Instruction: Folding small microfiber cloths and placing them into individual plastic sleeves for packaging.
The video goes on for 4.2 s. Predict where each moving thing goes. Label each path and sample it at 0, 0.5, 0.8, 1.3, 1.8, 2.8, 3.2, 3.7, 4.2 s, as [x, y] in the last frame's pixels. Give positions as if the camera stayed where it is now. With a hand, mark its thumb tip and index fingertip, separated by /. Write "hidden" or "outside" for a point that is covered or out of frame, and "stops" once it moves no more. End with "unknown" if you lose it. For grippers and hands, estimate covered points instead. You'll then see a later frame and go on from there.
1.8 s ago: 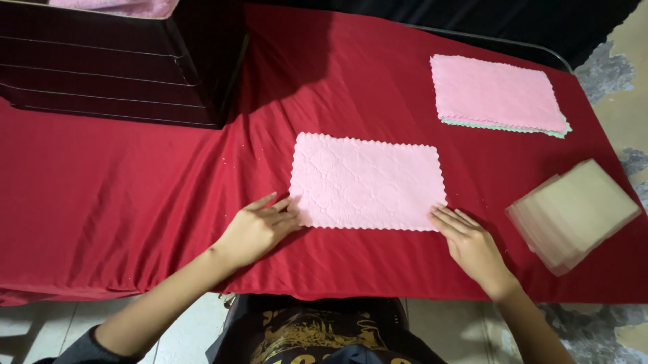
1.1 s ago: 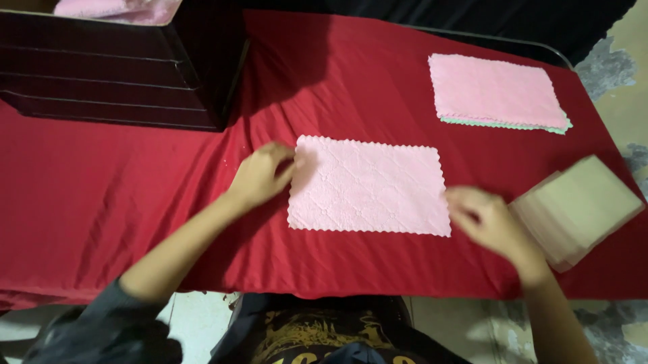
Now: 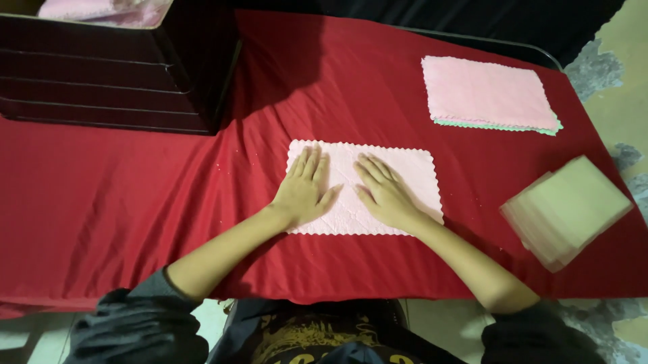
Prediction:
right hand: [360, 187]/[355, 164] [407, 167]/[410, 147] [428, 170]/[441, 156] [362, 201]/[364, 174] [424, 202]/[428, 180] [408, 167]/[405, 146] [387, 172]/[398, 150] [396, 204]/[400, 179] [413, 187]/[413, 173]

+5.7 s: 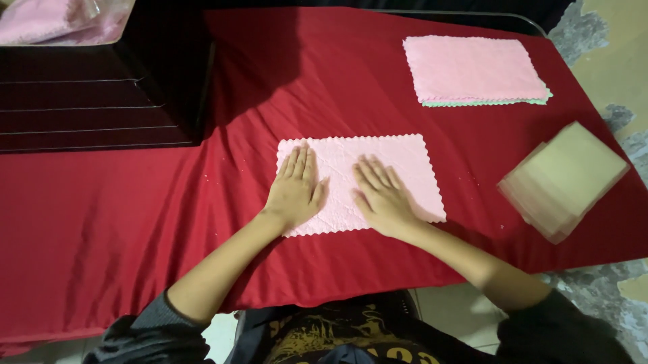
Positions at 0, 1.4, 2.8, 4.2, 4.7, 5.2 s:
left hand: [327, 184]/[310, 153] [335, 186]/[320, 157] [383, 193]/[370, 157] [344, 177]/[346, 148] [321, 165]/[298, 137] [373, 209]/[360, 168]
right hand: [353, 194]/[354, 168] [387, 167]/[391, 146] stops

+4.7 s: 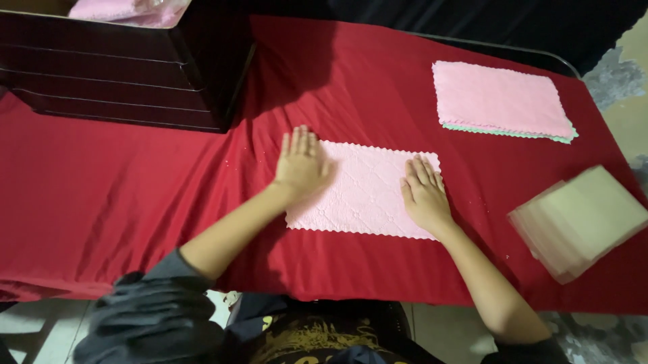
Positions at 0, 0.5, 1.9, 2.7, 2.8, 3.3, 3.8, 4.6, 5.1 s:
left hand: [335, 169]/[318, 140] [379, 218]/[372, 178] [335, 171]/[329, 142] [362, 200]/[357, 169] [351, 196]/[346, 165] [285, 191]/[304, 173] [297, 202]/[314, 196] [297, 169]/[296, 167] [299, 167]/[290, 148]
right hand: [402, 183]/[407, 164] [403, 183]/[407, 164] [402, 184]/[406, 164] [392, 196]/[395, 174] [403, 196]/[405, 174] [462, 217]/[450, 196] [460, 216]/[435, 211] [448, 179]/[447, 173] [431, 171]/[436, 164]

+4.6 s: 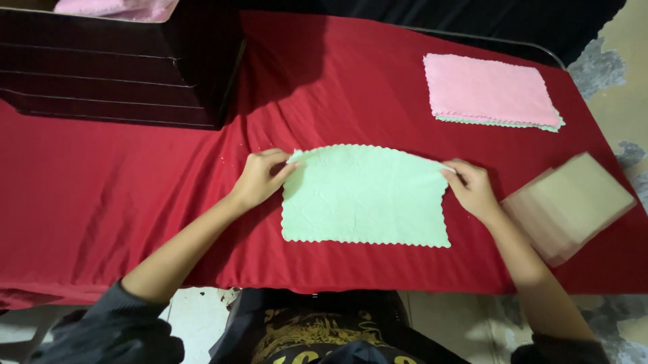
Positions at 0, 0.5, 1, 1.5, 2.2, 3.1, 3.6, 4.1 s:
left hand: [295, 165]/[294, 163] [296, 163]/[287, 144] [337, 195]/[332, 164] [338, 194]/[324, 159] [338, 194]/[324, 159] [363, 222]/[371, 217] unknown
right hand: [444, 171]/[443, 165] [427, 164]/[431, 157] [367, 190]/[358, 169] [402, 176]/[403, 154] [343, 202]/[352, 174] [416, 189]/[423, 172] [367, 178]/[366, 154] [427, 168]/[435, 151]

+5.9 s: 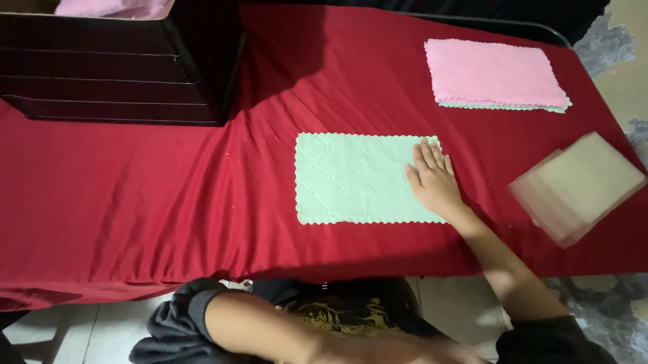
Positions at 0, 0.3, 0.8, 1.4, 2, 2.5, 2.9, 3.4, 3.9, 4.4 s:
left hand: outside/[548, 357] [427, 202]/[429, 173] [371, 174]/[371, 148] [336, 156]/[320, 132] [379, 200]/[377, 169] [297, 165]/[293, 140] [383, 197]/[391, 170] [339, 161]/[337, 133] [397, 192]/[387, 159] [356, 187]/[352, 157]

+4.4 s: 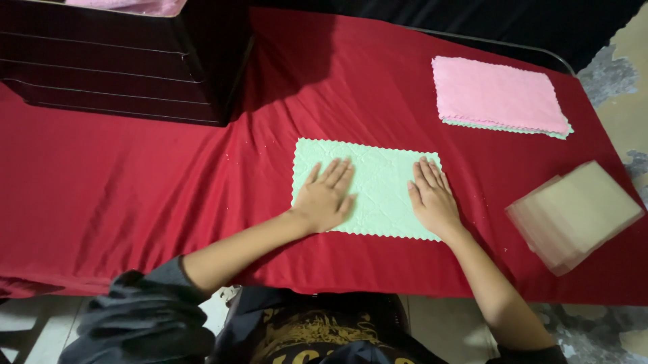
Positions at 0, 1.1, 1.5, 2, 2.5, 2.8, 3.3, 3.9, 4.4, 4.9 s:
pink and green microfiber cloth: [369, 189] [377, 190] [383, 190] [386, 191] [388, 193] stops
left hand: [354, 199]/[352, 168] [318, 185]/[314, 153] [337, 199]/[330, 161] [334, 191]/[337, 155] [350, 214]/[355, 166] [357, 216]/[361, 167] [362, 216]/[365, 168] [363, 217]/[365, 167] [371, 250]/[387, 219] [364, 258]/[388, 234]
right hand: [410, 185]/[415, 165] [343, 186]/[352, 172] [336, 174]/[337, 163] [349, 184]/[348, 159] [364, 191]/[365, 163] [369, 193]/[371, 165] [376, 194]/[376, 165] [376, 194]/[380, 171] [379, 177]/[364, 166] [353, 190]/[333, 173]

